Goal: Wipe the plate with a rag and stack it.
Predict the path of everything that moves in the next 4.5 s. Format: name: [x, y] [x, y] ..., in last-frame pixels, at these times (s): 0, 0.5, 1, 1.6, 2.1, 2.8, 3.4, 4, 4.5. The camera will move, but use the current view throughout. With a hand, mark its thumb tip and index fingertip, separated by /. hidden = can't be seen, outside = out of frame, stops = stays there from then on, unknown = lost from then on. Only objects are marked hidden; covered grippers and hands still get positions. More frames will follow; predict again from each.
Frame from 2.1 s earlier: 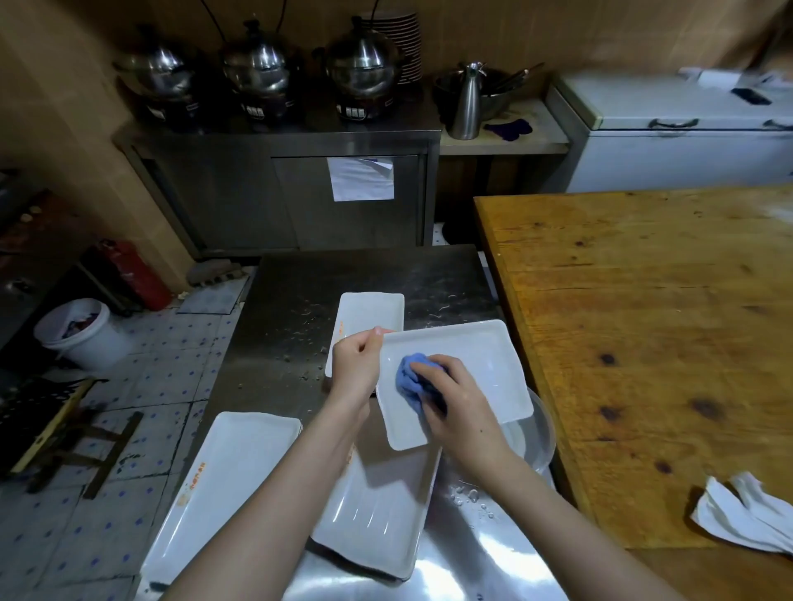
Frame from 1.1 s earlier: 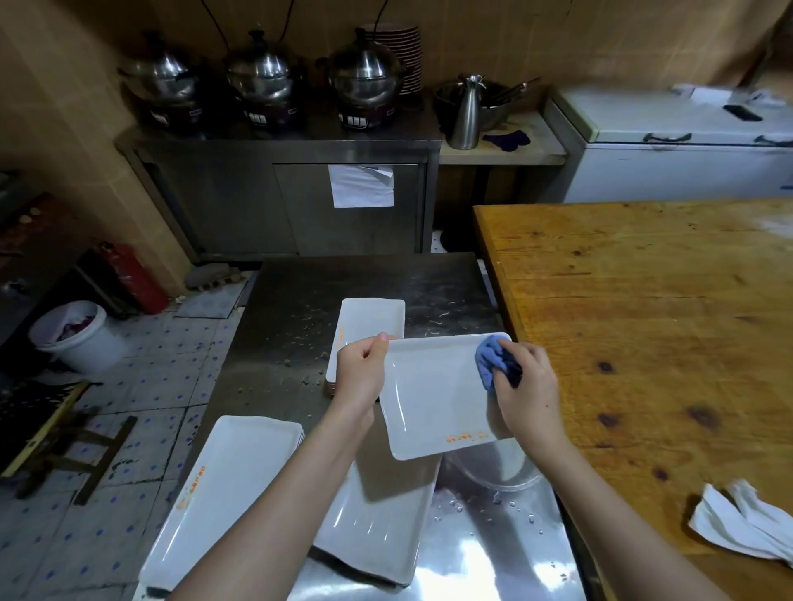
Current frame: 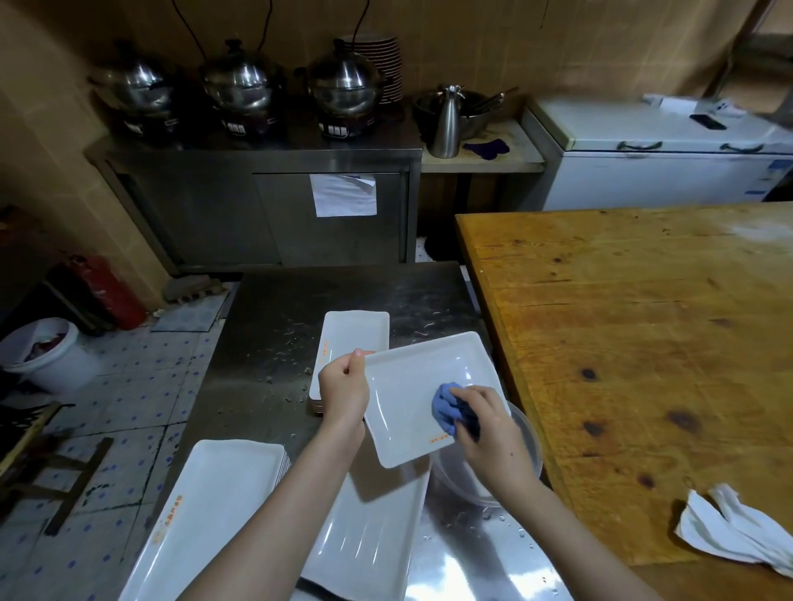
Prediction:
white rectangular plate: [429, 397] [397, 374] [350, 343] [349, 353] stops
blue rag: [452, 409] [490, 383] [482, 391] [479, 408] [485, 427] [486, 414] [482, 420] [507, 446] [513, 550]
left hand: [356, 352]/[377, 358] [317, 343]/[336, 348] [301, 366]/[309, 358] [303, 390]/[311, 400] [324, 389]/[326, 384] [343, 447]/[356, 443] [323, 474]/[331, 475] [338, 477]/[337, 465] [335, 486]/[337, 461]
right hand: [460, 422]/[449, 391] [496, 398]/[492, 365] [482, 406]/[493, 372] [484, 401]/[468, 402] [477, 426]/[472, 406] [453, 403]/[482, 426] [472, 399]/[490, 431] [493, 451]/[500, 426] [506, 566]/[511, 536]

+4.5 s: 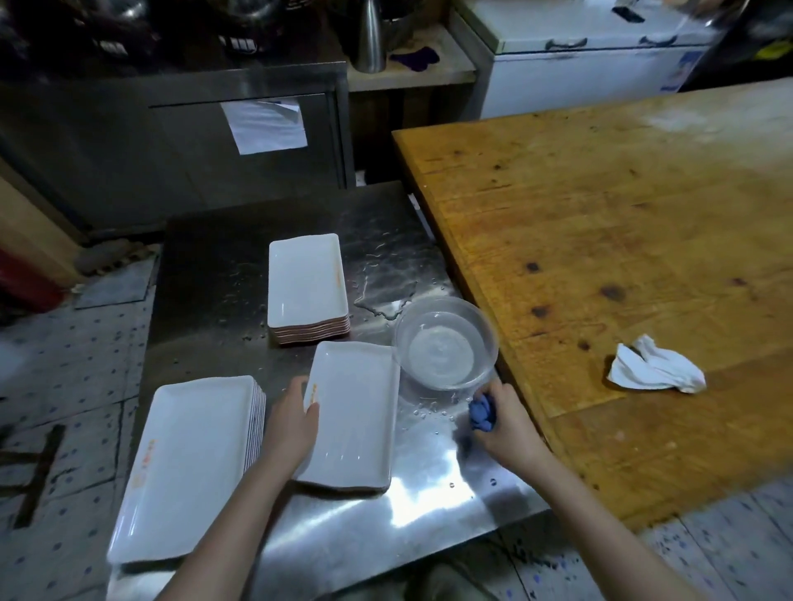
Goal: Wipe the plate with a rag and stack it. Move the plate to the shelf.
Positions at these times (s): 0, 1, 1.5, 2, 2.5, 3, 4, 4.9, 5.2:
blue rag: [481, 413] [475, 439] [475, 439] [475, 439] hidden hidden hidden hidden hidden
stack of white rectangular plates with red undersides: [351, 416] [351, 416] [359, 427] [329, 400] [199, 365] outside outside outside [76, 28]
left hand: [312, 401]/[310, 380] [312, 417]/[312, 407] [331, 436]/[329, 437] [296, 414]/[291, 407] [138, 418]/[131, 384] outside outside outside [38, 19]/outside
right hand: [476, 431]/[478, 407] [386, 420]/[395, 411] [363, 442]/[376, 422] [350, 417]/[351, 390] [238, 392]/[216, 326] outside outside outside [63, 31]/[77, 1]

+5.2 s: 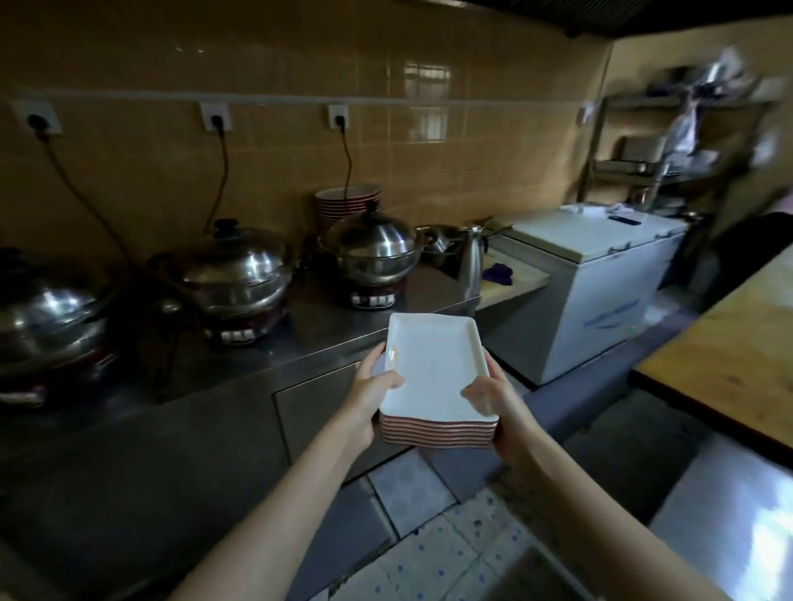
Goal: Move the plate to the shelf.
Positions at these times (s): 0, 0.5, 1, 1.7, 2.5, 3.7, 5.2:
stack of white rectangular plates with red undersides: [436, 377] [499, 269] [556, 240] [644, 219] [720, 206] [759, 180] [715, 154]
left hand: [401, 383]/[393, 342] [476, 278]/[475, 258] [540, 245]/[546, 234] [628, 223]/[632, 213] [705, 207]/[710, 202] [745, 184]/[746, 179] [701, 160]/[700, 154]
right hand: [463, 397]/[455, 345] [513, 287]/[517, 261] [567, 254]/[577, 236] [652, 227]/[664, 216] [724, 208]/[740, 202] [766, 183]/[772, 176] [715, 159]/[709, 155]

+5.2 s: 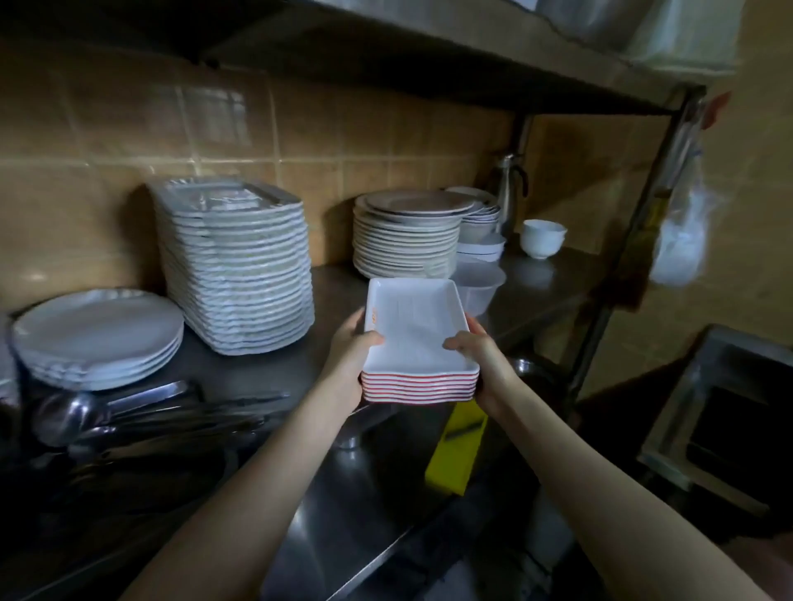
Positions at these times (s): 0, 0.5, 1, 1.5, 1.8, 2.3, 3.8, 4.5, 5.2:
stack of white rectangular plates with red undersides: [419, 337] [387, 296] [383, 294] [391, 293] [388, 291] [371, 278] [389, 278] hidden hidden
left hand: [382, 344]/[386, 307] [354, 304]/[346, 286] [356, 314]/[342, 294] [390, 344]/[365, 308] [393, 337]/[368, 314] [364, 327]/[352, 300] [224, 401]/[210, 372] unknown
right hand: [442, 347]/[436, 310] [404, 304]/[381, 282] [394, 301]/[371, 289] [406, 333]/[393, 296] [404, 331]/[392, 311] [389, 314]/[376, 298] [299, 366]/[267, 345] unknown

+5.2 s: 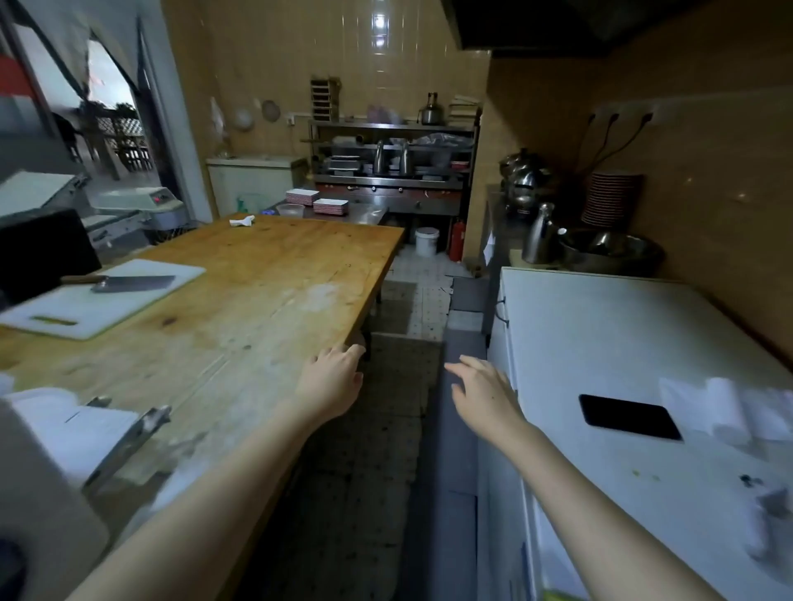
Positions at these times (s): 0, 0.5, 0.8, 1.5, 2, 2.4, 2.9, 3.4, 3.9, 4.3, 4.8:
left hand: [361, 369]/[365, 344] [373, 269]/[376, 259] [388, 251]/[391, 243] [419, 213]/[419, 208] [416, 189]/[416, 186] [397, 189]/[395, 187] [363, 192]/[357, 191] [339, 198]/[331, 197] [331, 203]/[322, 204] [330, 203]/[322, 206] [332, 203]/[324, 210]
right hand: [457, 378]/[445, 355] [426, 287]/[423, 277] [437, 266]/[437, 262] [451, 211]/[448, 210] [440, 196]/[437, 195] [418, 188]/[415, 188] [381, 188]/[377, 189] [351, 192]/[346, 193] [337, 199]/[332, 197] [335, 200]/[330, 200] [335, 203]/[330, 205]

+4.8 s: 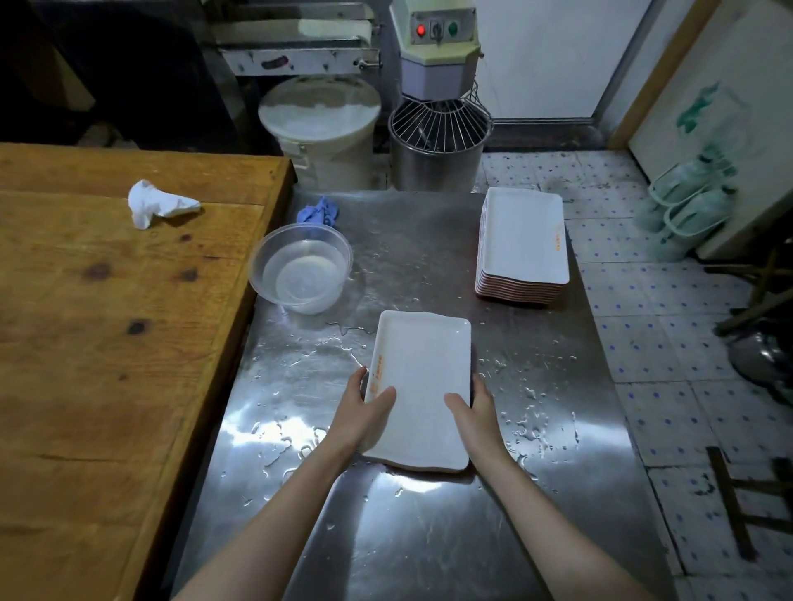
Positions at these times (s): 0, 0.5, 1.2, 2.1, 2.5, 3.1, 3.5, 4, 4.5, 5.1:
white rectangular plate: [419, 389] [421, 375] [287, 473] hidden hidden hidden hidden hidden hidden hidden
stack of white rectangular plates with red undersides: [419, 395] [420, 380] [300, 463] outside hidden hidden hidden hidden hidden hidden
left hand: [400, 391]/[376, 370] [395, 390]/[395, 378] [247, 519]/[263, 473] unknown
right hand: [445, 398]/[450, 372] [459, 389]/[448, 357] [354, 485]/[308, 430] outside unknown

